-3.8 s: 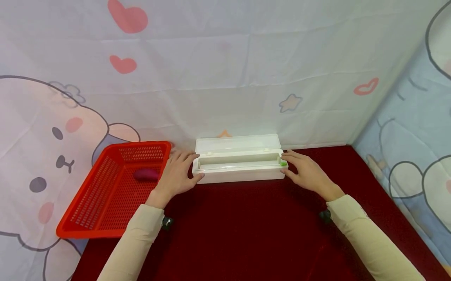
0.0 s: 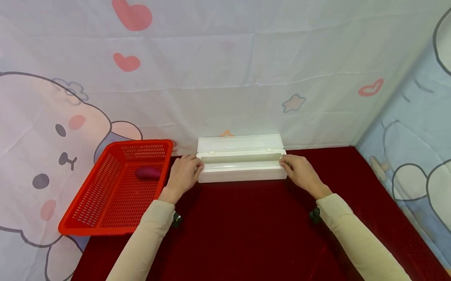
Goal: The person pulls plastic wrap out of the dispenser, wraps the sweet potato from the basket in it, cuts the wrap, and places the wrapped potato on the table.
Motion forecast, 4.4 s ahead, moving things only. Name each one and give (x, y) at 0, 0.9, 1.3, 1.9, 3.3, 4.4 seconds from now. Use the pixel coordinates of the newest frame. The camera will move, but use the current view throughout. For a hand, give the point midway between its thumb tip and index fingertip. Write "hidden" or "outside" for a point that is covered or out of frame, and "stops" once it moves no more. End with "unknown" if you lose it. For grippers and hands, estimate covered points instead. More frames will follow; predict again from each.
left hand: (202, 165) (201, 164) (201, 161) (199, 158) (197, 152) (195, 148)
right hand: (275, 163) (276, 161) (276, 159) (277, 156) (280, 150) (281, 145)

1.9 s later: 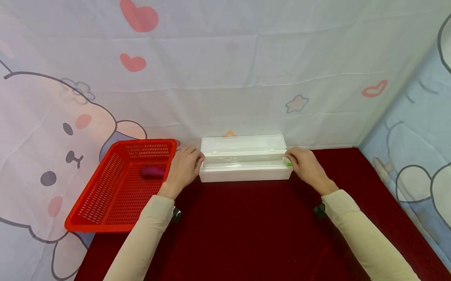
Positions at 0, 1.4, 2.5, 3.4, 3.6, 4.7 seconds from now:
clear plastic wrap sheet: (245, 162) (245, 159) (245, 156) (245, 155) (245, 154) (245, 150)
left hand: (203, 157) (200, 152) (199, 147) (198, 145) (197, 144) (195, 137)
right hand: (280, 156) (283, 151) (284, 145) (285, 143) (285, 141) (288, 135)

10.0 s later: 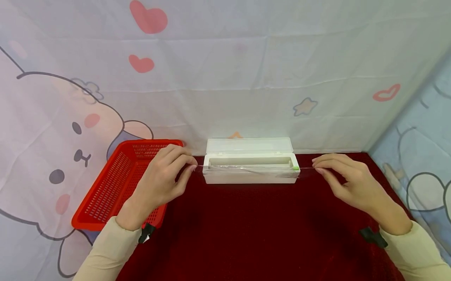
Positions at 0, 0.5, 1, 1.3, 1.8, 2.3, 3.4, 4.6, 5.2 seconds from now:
clear plastic wrap sheet: (253, 171) (252, 176) (253, 180) (252, 183) (252, 190) (253, 194) (253, 201) (253, 207) (253, 207)
left hand: (195, 164) (198, 167) (200, 172) (202, 176) (205, 185) (206, 195) (209, 210) (209, 232) (209, 231)
right hand: (308, 168) (304, 171) (302, 177) (300, 183) (297, 195) (297, 202) (296, 215) (293, 229) (291, 228)

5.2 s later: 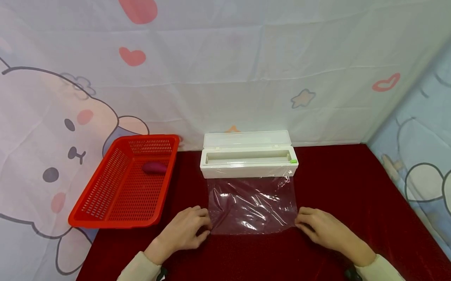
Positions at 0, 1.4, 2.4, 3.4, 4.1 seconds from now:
left hand: (207, 226) (203, 206) (187, 181) (168, 161) (164, 156)

